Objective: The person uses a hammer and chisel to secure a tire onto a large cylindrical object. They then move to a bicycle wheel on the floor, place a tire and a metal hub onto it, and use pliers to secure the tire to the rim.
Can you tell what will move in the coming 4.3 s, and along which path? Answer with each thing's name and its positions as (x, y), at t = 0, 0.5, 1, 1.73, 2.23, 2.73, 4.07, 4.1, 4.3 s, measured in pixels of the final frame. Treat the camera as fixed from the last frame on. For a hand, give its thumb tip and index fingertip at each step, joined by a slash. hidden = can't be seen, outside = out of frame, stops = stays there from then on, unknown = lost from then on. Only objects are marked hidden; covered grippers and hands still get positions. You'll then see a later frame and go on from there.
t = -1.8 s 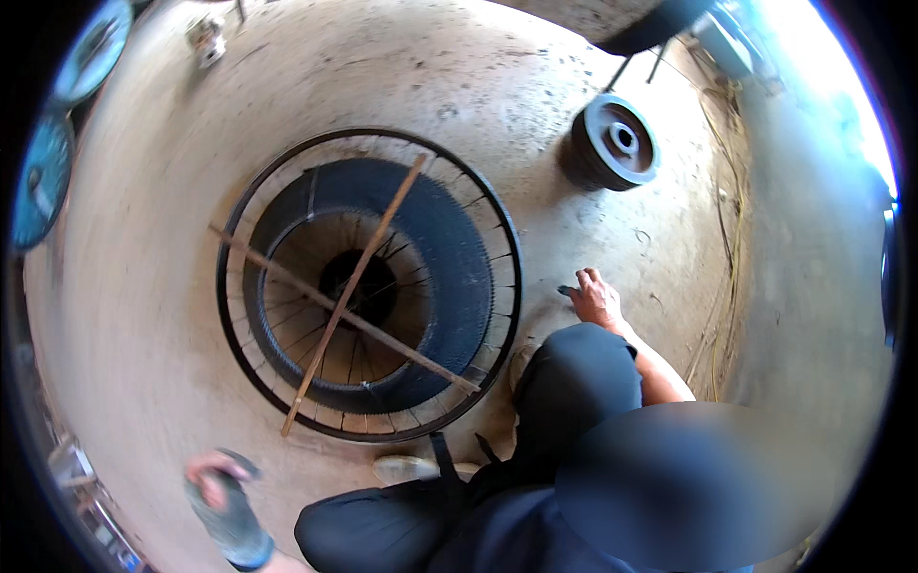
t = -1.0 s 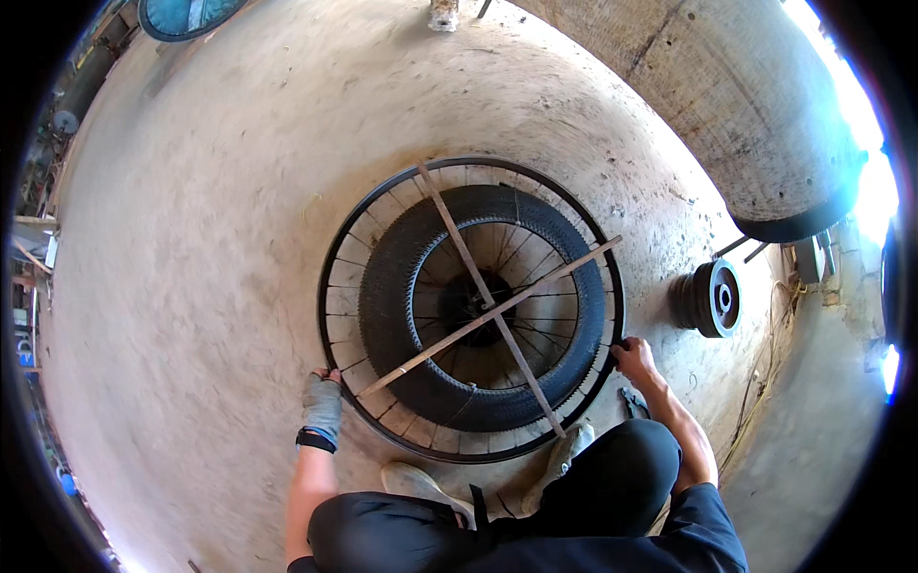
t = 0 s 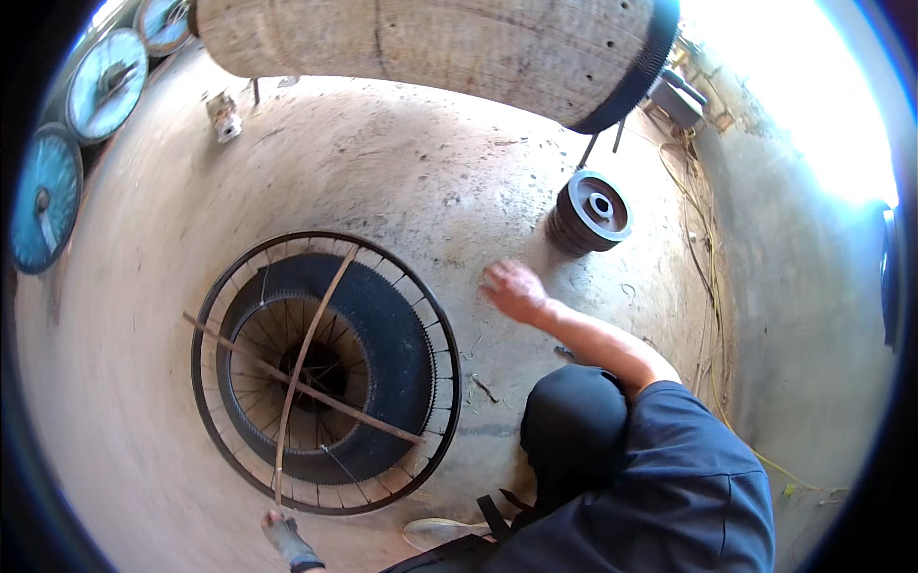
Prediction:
black-handled pliers: (565, 352) (565, 352) (565, 352) (565, 352) hidden hidden (573, 348) (584, 345) (574, 349)
large rusty metal pulley hub: (595, 209) (583, 201) (614, 221) (590, 328) (291, 375) (272, 382) (271, 371) stops
left hand: (265, 513)/(264, 513) (238, 542)/(237, 540) outside outside outside outside (528, 510)/(521, 503) stops
right hand: (481, 289)/(486, 273) (566, 242)/(579, 198) (606, 236)/(605, 219) (610, 345)/(602, 328) (379, 382)/(313, 367) (343, 393)/(294, 391) (583, 350)/(584, 342) (582, 355)/(584, 348) (583, 361)/(587, 357)

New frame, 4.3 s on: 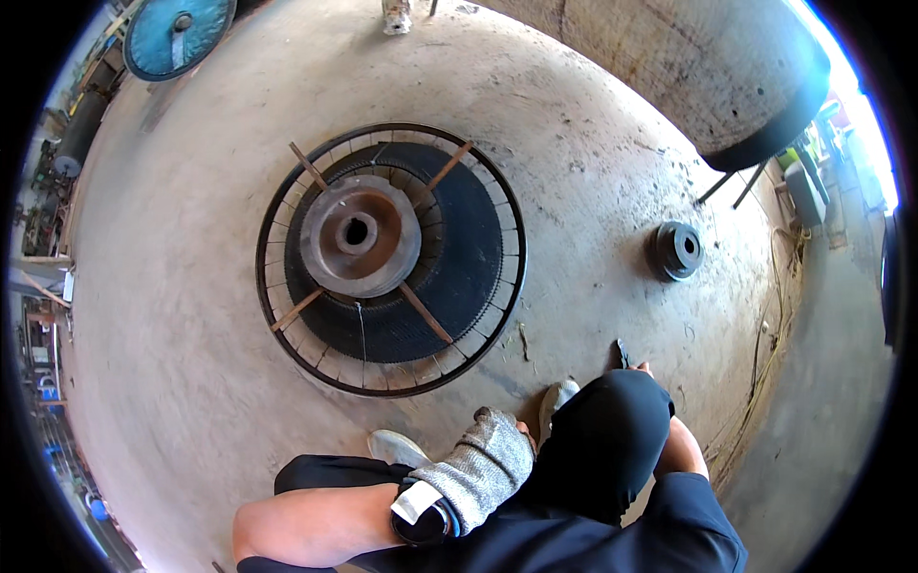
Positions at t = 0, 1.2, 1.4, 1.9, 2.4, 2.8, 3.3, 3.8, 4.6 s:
black-handled pliers: (622, 355) (535, 247) (541, 216) (438, 308) (423, 316) (309, 219) (303, 269) (412, 432) (304, 434)
left hand: (514, 459)/(512, 450) (488, 439)/(489, 429) (501, 436)/(502, 427) (523, 452)/(540, 424) (521, 458)/(546, 412) (455, 341)/(332, 239) (380, 275)/(402, 281) (511, 419)/(495, 378) (466, 435)/(440, 390)
right hand: (623, 374)/(628, 372) (531, 267)/(535, 270) (545, 234)/(554, 235) (501, 327)/(490, 313) (477, 346)/(472, 331) (510, 290)/(471, 274) (447, 336)/(458, 291) (353, 336)/(345, 304) (341, 328)/(341, 296)

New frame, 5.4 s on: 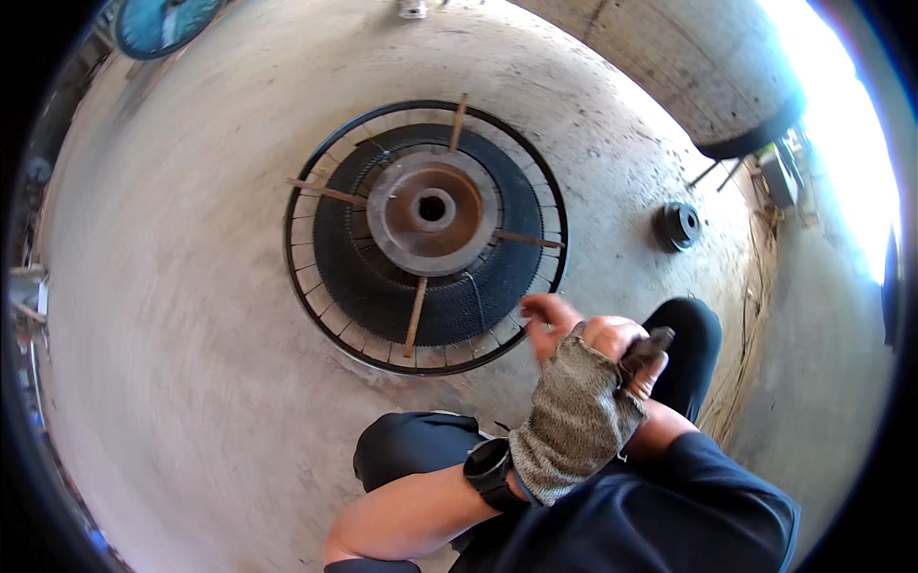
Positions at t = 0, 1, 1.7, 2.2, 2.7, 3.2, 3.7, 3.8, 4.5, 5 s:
black-handled pliers: (648, 348) (500, 304) (488, 305) (494, 307) (494, 309) (495, 305) (500, 295) (501, 294) (516, 305) (515, 307)
thin tie wire: (476, 298) (476, 298) (476, 298) (453, 300) (457, 301) (453, 299) (460, 298) (460, 299) (456, 289) (456, 289)
left hand: (644, 355)/(629, 326) (644, 322)/(592, 273) (656, 351)/(619, 290) (664, 367)/(634, 314) (668, 374)/(648, 330) (663, 366)/(641, 321) (668, 363)/(653, 329) (673, 363)/(660, 330) (686, 369)/(675, 336) (690, 374)/(677, 344)
right hand: (522, 320)/(514, 305) (553, 331)/(540, 306) (516, 335)/(512, 324) (522, 336)/(518, 324) (517, 339)/(516, 327) (524, 327)/(522, 317) (529, 301)/(529, 288) (533, 300)/(529, 288) (543, 319)/(536, 311) (546, 346)/(512, 332)

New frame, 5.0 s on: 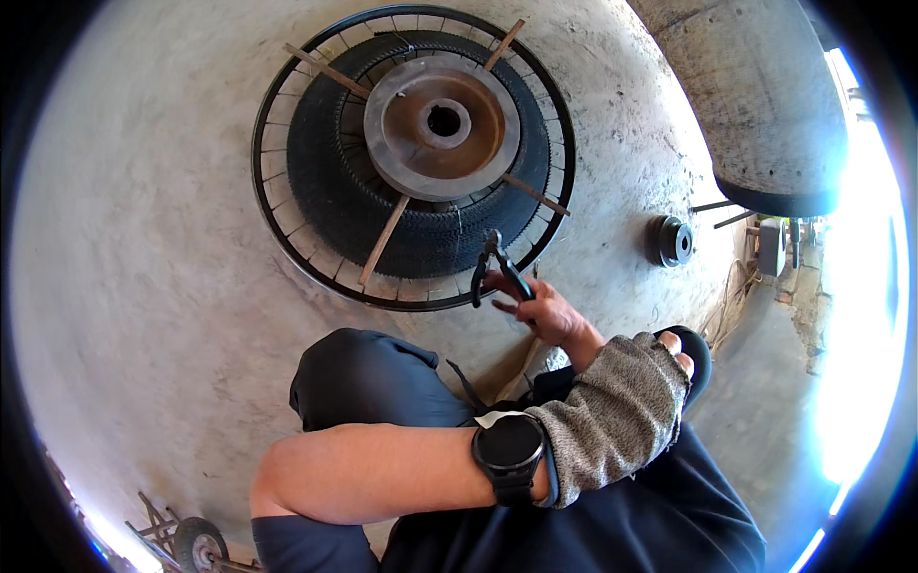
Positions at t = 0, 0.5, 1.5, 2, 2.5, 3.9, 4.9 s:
black-handled pliers: (498, 264) (490, 253) (461, 309) (494, 223) (481, 221) (491, 220) (487, 208)
thin tie wire: (459, 226) (459, 226) (459, 226) (459, 226) (444, 213) stops
left hand: (670, 407)/(667, 372) (666, 411)/(663, 380) (663, 421)/(669, 381) (665, 423)/(670, 382) (666, 425)/(671, 382) (661, 409)/(666, 376) (668, 430)/(674, 404)
right hand: (518, 317)/(486, 288) (510, 299)/(495, 278) (494, 336)/(486, 322) (525, 258)/(517, 237) (519, 255)/(512, 242) (532, 261)/(527, 245) (527, 236)/(509, 205)

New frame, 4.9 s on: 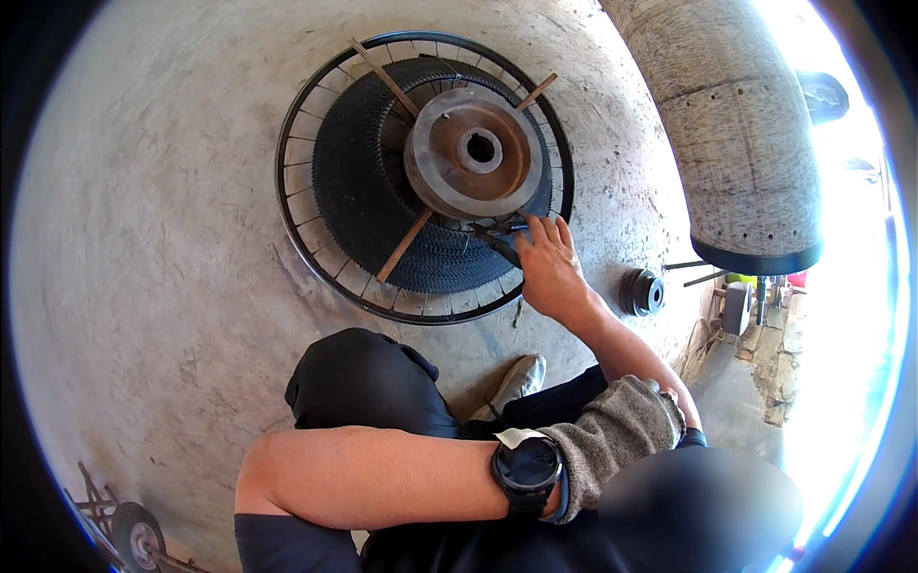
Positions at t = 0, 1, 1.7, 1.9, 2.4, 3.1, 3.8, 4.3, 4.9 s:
black-handled pliers: (501, 236) (500, 248) (497, 250) (502, 257) (500, 256) (581, 255) (597, 413) (500, 512) (580, 216)
thin tie wire: (472, 229) (468, 230) (464, 227) (473, 227) (473, 223) (536, 184) (634, 387) hidden hidden
left hand: (653, 442)/(657, 422) (626, 452)/(632, 426) (649, 419)/(652, 389) (640, 424)/(643, 393) (646, 410)/(649, 377) (631, 430)/(634, 412) (604, 398)/(611, 395) (574, 333)/(563, 335) (565, 394)/(573, 378)
right hand: (533, 267)/(521, 237) (535, 275)/(520, 260) (534, 278)/(525, 262) (531, 289)/(521, 269) (529, 290)/(521, 271) (584, 303)/(587, 272) (583, 421)/(582, 416) (490, 504)/(488, 501) (570, 224)/(570, 236)

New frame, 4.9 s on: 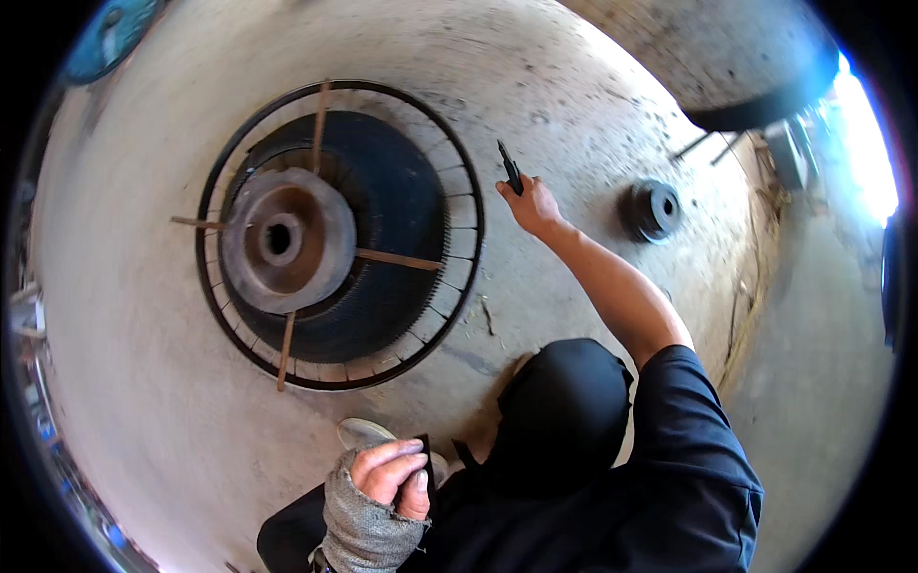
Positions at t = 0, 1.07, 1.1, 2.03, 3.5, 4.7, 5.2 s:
black-handled pliers: (511, 169) (533, 232) (520, 226) (412, 248) (451, 258) (463, 300) (409, 227)
left hand: (425, 474)/(422, 459) (548, 437)/(552, 423) (548, 440)/(550, 426) (551, 481)/(553, 462) (553, 466)/(550, 445) (543, 456)/(535, 445) (558, 450)/(551, 438)
right hand: (502, 188)/(517, 195) (563, 260)/(551, 243) (551, 253)/(538, 236) (460, 272)/(452, 255) (471, 275)/(473, 256) (498, 291)/(491, 284) (459, 234)/(437, 220)

